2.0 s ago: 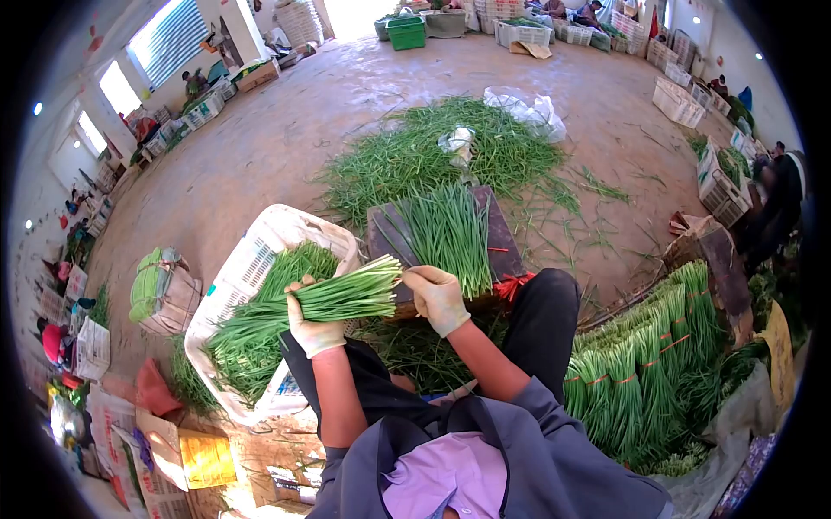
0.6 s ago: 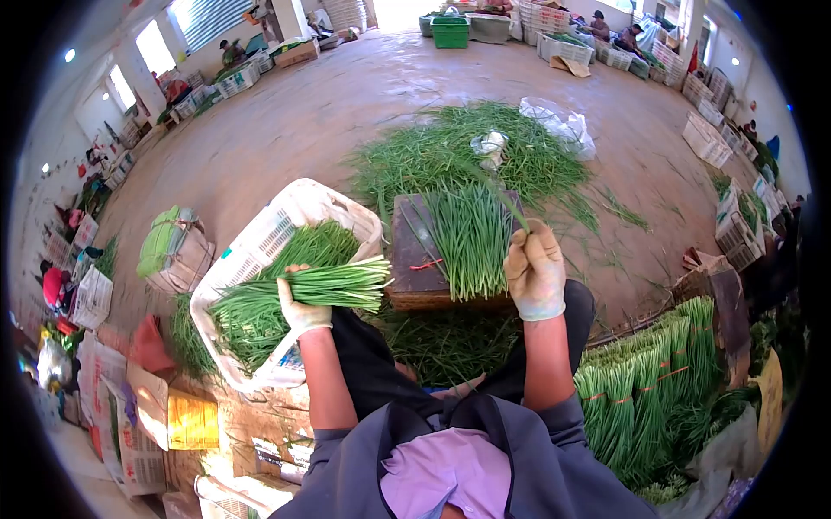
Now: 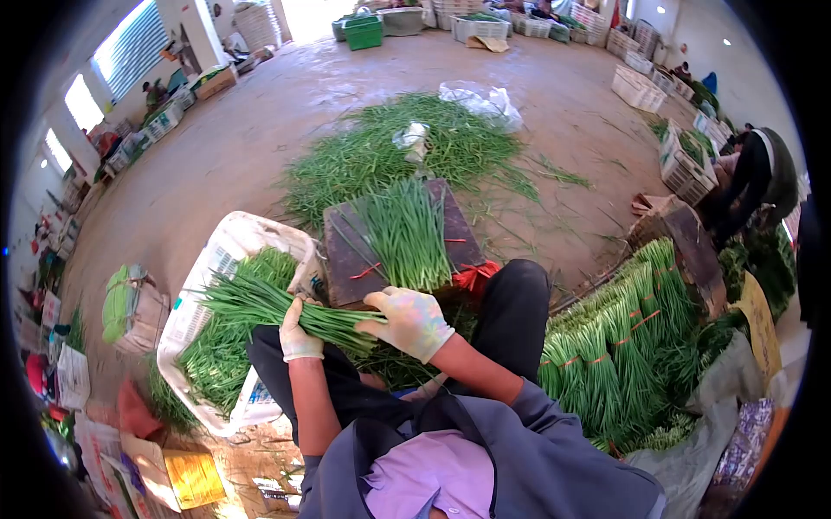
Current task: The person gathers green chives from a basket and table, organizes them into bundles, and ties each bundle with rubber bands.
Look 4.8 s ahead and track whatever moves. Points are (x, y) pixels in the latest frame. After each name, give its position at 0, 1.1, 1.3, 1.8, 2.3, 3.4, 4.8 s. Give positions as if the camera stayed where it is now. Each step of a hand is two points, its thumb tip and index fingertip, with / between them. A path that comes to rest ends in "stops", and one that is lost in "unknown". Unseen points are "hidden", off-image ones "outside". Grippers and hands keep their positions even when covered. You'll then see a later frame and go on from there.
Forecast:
bunch of green chives: (296, 311) (405, 237) (404, 234) (385, 229) hidden hidden hidden
bunch of green chives: hidden hidden hidden (268, 286) (257, 278) (265, 290) (290, 296)
left hand: (299, 300)/(292, 290) (233, 305)/(228, 298) (227, 325)/(221, 320) (300, 298)/(279, 281) (266, 294)/(257, 286) (249, 285)/(256, 284) (285, 277)/(290, 261)
right hand: (364, 328)/(370, 301) (409, 265)/(432, 246) (424, 246)/(440, 227) (404, 279)/(408, 263) (299, 257)/(299, 246) (254, 275)/(260, 264) (363, 342)/(358, 326)

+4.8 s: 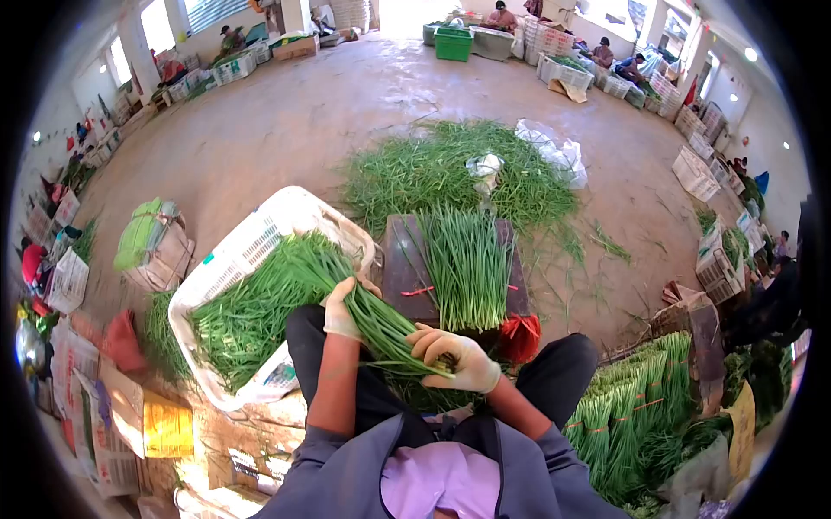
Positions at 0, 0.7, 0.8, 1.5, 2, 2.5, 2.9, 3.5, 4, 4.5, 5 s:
bunch of green chives: (357, 305) (323, 272) (308, 272) (297, 265) (327, 279) (292, 297) (292, 295) (315, 293) (321, 293) (302, 294) (308, 295)
left hand: (351, 281)/(358, 265) (344, 268)/(345, 261) (323, 257)/(328, 250) (302, 244)/(302, 241) (289, 258)/(299, 250) (270, 282)/(278, 275) (250, 279)/(256, 275) (268, 276)/(276, 272) (282, 274)/(289, 272) (254, 283)/(262, 278) (260, 280)/(268, 277)
right hand: (429, 374)/(433, 360) (395, 341)/(404, 317) (409, 351)/(417, 346) (420, 369)/(416, 364) (376, 321)/(372, 299) (440, 302)/(427, 300) (448, 369)/(438, 338) (419, 318)/(416, 320) (402, 316)/(413, 303) (487, 287)/(482, 289) (402, 365)/(399, 352)

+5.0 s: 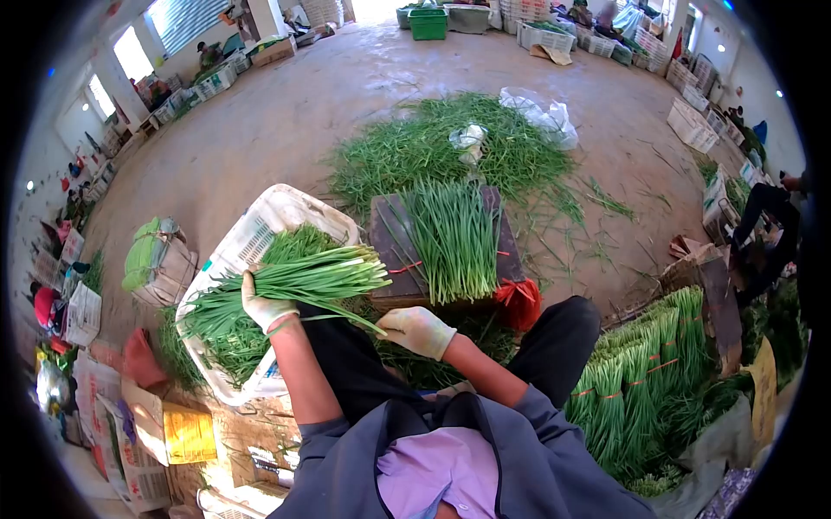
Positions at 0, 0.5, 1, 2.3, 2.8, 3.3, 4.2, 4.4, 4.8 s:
bunch of green chives: (291, 283) (299, 284) (298, 283) (300, 283) (397, 263) (393, 292) (313, 276) stops
left hand: (244, 274)/(250, 270) (264, 264)/(268, 262) (256, 268)/(265, 266) (260, 268)/(267, 266) (369, 266)/(380, 244) (383, 266)/(402, 246) (280, 247)/(288, 256) (285, 249)/(292, 255) (291, 254)/(298, 259)
right hand: (384, 341)/(379, 328) (385, 287)/(384, 280) (379, 293)/(383, 277) (457, 355)/(451, 319) (402, 306)/(394, 290) (397, 308)/(385, 309) (449, 374)/(441, 367) (412, 329)/(413, 316) (412, 330)/(410, 329)

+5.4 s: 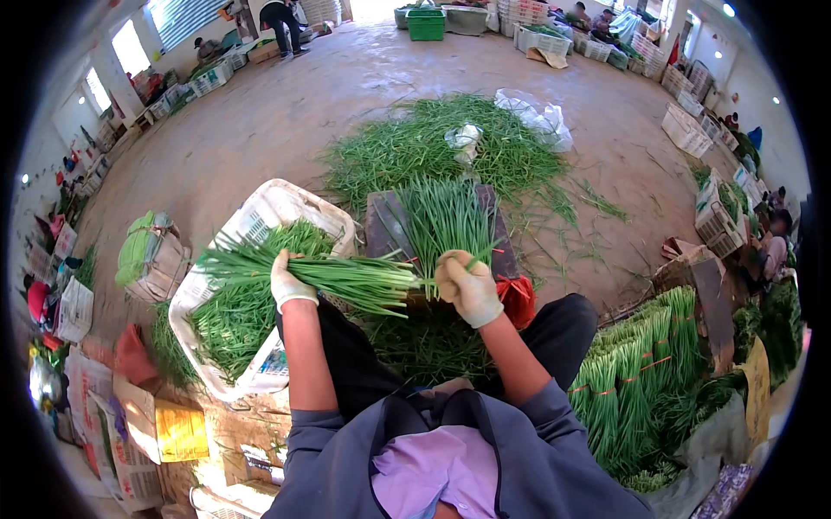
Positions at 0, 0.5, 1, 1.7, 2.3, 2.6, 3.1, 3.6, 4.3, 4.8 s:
left hand: (274, 251)/(286, 257) (270, 254)/(279, 258) (265, 258)/(272, 262) (272, 258)/(280, 262) (271, 263)/(278, 260) (275, 261)/(280, 254) (268, 265)/(271, 257) (272, 264)/(274, 255) (260, 265)/(264, 258) (259, 264)/(264, 261)
right hand: (464, 257)/(453, 256) (386, 294)/(383, 285) (418, 277)/(418, 260) (395, 279)/(390, 271) (424, 283)/(420, 278) (404, 281)/(406, 276) (448, 274)/(434, 269) (401, 295)/(396, 286) (401, 316)/(394, 311) (397, 317)/(392, 293)

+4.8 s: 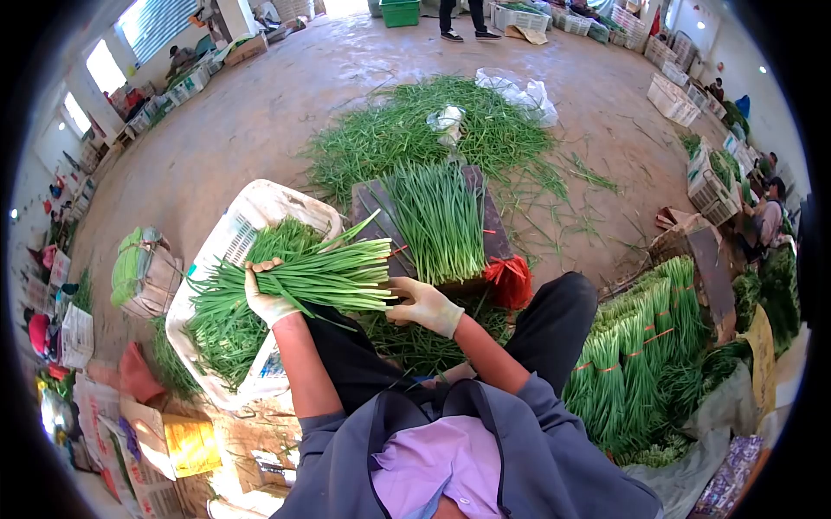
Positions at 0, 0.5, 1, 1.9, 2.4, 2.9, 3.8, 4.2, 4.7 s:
bunch of green chives: (296, 279) (312, 272) (314, 271) (310, 276) (314, 272) (301, 284) (296, 287) (313, 280) (322, 255)
left hand: (245, 270)/(250, 266) (261, 262)/(271, 263) (285, 253)/(284, 249) (295, 265)/(298, 246) (298, 260)/(301, 242) (260, 263)/(264, 252) (244, 273)/(247, 264) (278, 258)/(285, 241) (322, 226)/(329, 227)
right hand: (389, 310)/(382, 285) (356, 328)/(361, 298) (352, 313)/(353, 308) (380, 275)/(378, 263) (375, 287)/(376, 267) (436, 325)/(425, 317) (406, 325)/(401, 308) (371, 321)/(373, 251) (347, 340)/(351, 292)

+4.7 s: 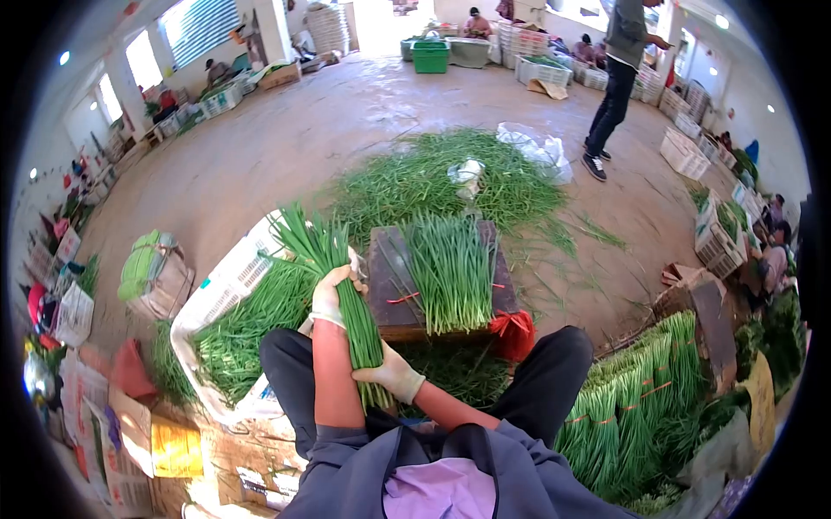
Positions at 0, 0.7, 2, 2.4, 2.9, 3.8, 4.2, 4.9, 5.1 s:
bunch of green chives: (340, 292) (361, 295) (373, 288) (375, 277) (364, 298) (360, 305) (324, 313) (347, 314) (338, 321)
left hand: (344, 264)/(349, 266) (344, 339)/(346, 345) (333, 287)/(336, 296) (330, 305)/(297, 292) (377, 307)/(385, 305) (376, 315)/(373, 297) (316, 304)/(314, 285) (350, 320)/(360, 293) (329, 315)/(334, 286)
right hand: (354, 374)/(363, 330) (383, 340)/(376, 338) (407, 352)/(392, 342) (405, 349)/(395, 330) (410, 364)/(411, 327) (400, 321)/(399, 317) (445, 324)/(439, 317) (372, 299)/(372, 299) (453, 287)/(440, 284)

